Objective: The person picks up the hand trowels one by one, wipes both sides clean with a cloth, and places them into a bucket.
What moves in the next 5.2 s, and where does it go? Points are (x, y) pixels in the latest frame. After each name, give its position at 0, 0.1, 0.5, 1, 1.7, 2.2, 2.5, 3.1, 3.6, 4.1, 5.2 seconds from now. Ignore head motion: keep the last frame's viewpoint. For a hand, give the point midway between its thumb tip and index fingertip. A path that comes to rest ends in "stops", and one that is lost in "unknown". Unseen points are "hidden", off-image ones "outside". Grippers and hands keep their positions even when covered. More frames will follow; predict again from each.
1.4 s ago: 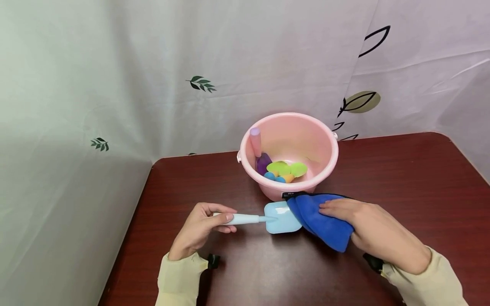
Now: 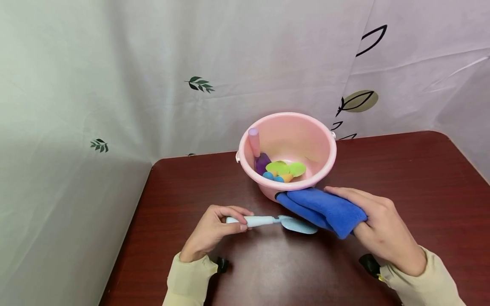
light blue hand trowel: (274, 221) (277, 223) (283, 224) (266, 221) (273, 216) (269, 214) (266, 215) (276, 218) (259, 220) (264, 218) (260, 211)
blue cloth with black trim: (325, 209) (323, 211) (313, 216) (301, 222) (304, 223) (314, 222) (322, 221) (318, 217) (302, 224) (301, 227) (317, 221)
left hand: (244, 228) (247, 229) (257, 230) (256, 224) (248, 216) (239, 215) (236, 215) (248, 220) (255, 221) (253, 218) (227, 212)
right hand: (337, 201) (335, 202) (322, 210) (313, 219) (315, 226) (326, 226) (335, 219) (324, 210) (315, 221) (314, 228) (326, 223)

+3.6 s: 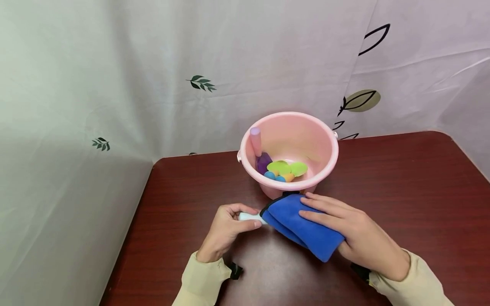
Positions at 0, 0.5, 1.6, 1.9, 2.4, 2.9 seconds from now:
light blue hand trowel: (260, 219) (265, 218) (261, 210) (254, 209) (235, 209) (217, 168)
blue cloth with black trim: (303, 224) (303, 226) (318, 221) (320, 223) (330, 221) (341, 220)
left hand: (256, 221) (254, 217) (228, 211) (222, 208) (203, 204) (176, 169)
right hand: (316, 221) (316, 228) (327, 223) (330, 222) (345, 219) (355, 218)

